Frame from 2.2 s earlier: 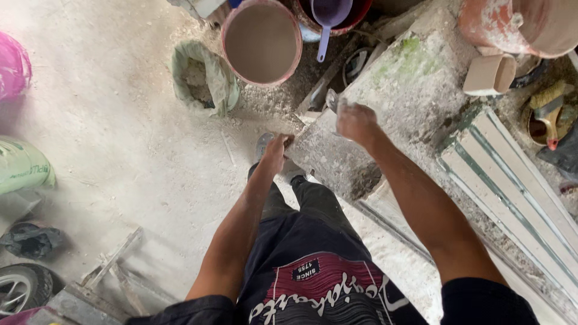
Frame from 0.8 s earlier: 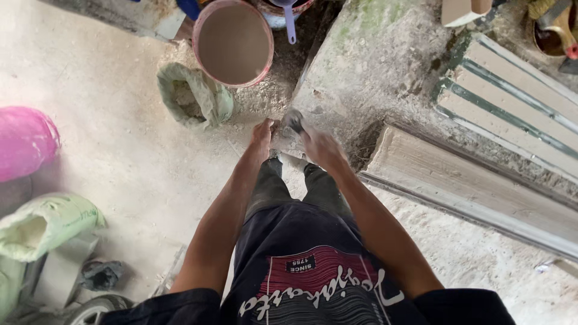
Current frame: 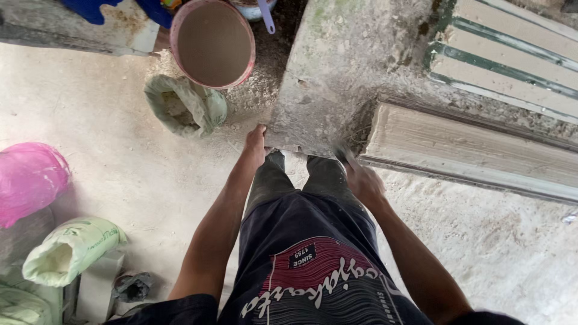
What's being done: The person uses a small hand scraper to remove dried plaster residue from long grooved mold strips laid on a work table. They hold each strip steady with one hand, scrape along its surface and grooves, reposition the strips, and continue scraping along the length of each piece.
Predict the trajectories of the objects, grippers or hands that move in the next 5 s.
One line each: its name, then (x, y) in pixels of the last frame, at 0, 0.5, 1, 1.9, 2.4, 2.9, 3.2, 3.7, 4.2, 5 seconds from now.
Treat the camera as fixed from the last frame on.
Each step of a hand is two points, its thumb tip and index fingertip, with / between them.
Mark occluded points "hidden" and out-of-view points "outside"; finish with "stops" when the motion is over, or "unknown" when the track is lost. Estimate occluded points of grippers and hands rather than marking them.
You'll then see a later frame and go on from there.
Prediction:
plaster-coated metal scraper: (344, 157) (349, 130) (349, 136) (339, 129) (337, 137) (401, 169) (486, 143) outside hidden hidden
red-handled scraper with dark blade: hidden hidden hidden hidden hidden hidden hidden outside (556, 60) (470, 118)
left hand: (264, 118)/(270, 121) (258, 118)/(264, 121) (257, 116)/(266, 120) (256, 112)/(264, 117) (160, 126)/(153, 122) (258, 101)/(254, 105) (398, 102)/(394, 91) (459, 112)/(445, 68) (475, 91)/(460, 46) (367, 174)/(361, 171)
right hand: (344, 163)/(346, 145) (343, 149)/(351, 140) (341, 149)/(345, 149) (336, 120)/(346, 121) (335, 151)/(347, 143) (390, 187)/(394, 178) (467, 159)/(468, 157) outside outside (466, 107)/(463, 98)

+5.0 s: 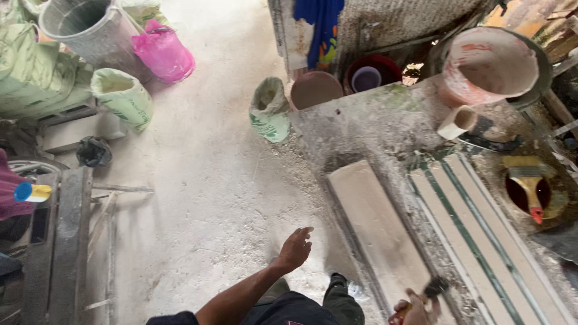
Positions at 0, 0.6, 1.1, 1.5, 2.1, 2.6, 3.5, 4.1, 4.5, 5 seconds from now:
red-handled scraper with dark blade: (419, 301) (341, 255) (334, 244) (332, 221) (331, 224) (332, 217) (316, 209) (304, 200) (297, 228) (280, 261)
left hand: (313, 239)/(312, 235) (299, 215)/(296, 218) (308, 181)/(302, 180) (304, 188)/(302, 180) (298, 201)/(296, 194) (297, 203)/(295, 196) (311, 152)/(306, 164) (270, 111)/(270, 113) (281, 135)/(278, 134) (296, 128)/(288, 135)
right hand: (420, 283)/(425, 280) (338, 238)/(338, 232) (323, 225)/(328, 215) (326, 217)/(334, 210) (322, 205)/(327, 203) (327, 210)/(334, 200) (307, 194)/(323, 194) (294, 195)/(309, 198) (302, 212)/(316, 219) (304, 269)/(289, 258)

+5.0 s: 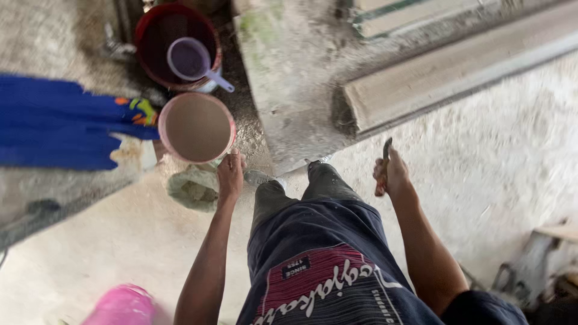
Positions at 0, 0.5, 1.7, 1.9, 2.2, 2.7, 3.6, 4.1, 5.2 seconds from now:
red-handled scraper with dark blade: (384, 167) (342, 159) (502, 105) (447, 102) (394, 78) (372, 68) (436, 30) (444, 43) outside
left hand: (239, 151)/(244, 160) (326, 128)/(318, 116) (363, 134)/(365, 93) (367, 130)/(362, 93) (351, 85)/(337, 67) (329, 46)/(320, 52) (353, 59)/(337, 62) (384, 99)/(380, 103) outside/(575, 57)
right hand: (392, 144)/(381, 158) (364, 137)/(360, 134) (521, 93)/(512, 96) (465, 80)/(446, 86) (386, 72)/(384, 60) (369, 76)/(353, 58) (428, 38)/(412, 24) (445, 52)/(431, 33) outside

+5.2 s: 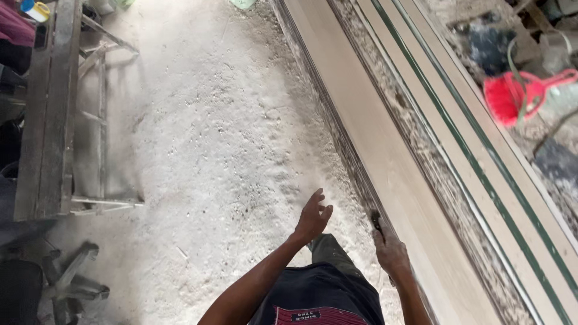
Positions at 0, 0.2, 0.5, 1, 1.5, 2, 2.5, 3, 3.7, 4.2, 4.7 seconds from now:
red-handled scraper with dark blade: (383, 237) (402, 296) outside outside outside outside outside (526, 303) (509, 275) (496, 249) outside
left hand: (330, 208)/(320, 189) (342, 242)/(331, 223) (372, 321)/(364, 299) outside outside outside/(445, 322) outside/(444, 322) outside (463, 308)/(420, 261) (471, 314)/(422, 263) outside/(431, 274)
right hand: (374, 232)/(381, 218) (393, 282)/(401, 267) outside outside outside outside outside (521, 307)/(523, 300) (498, 277)/(503, 274) (486, 247)/(485, 238) outside/(532, 309)

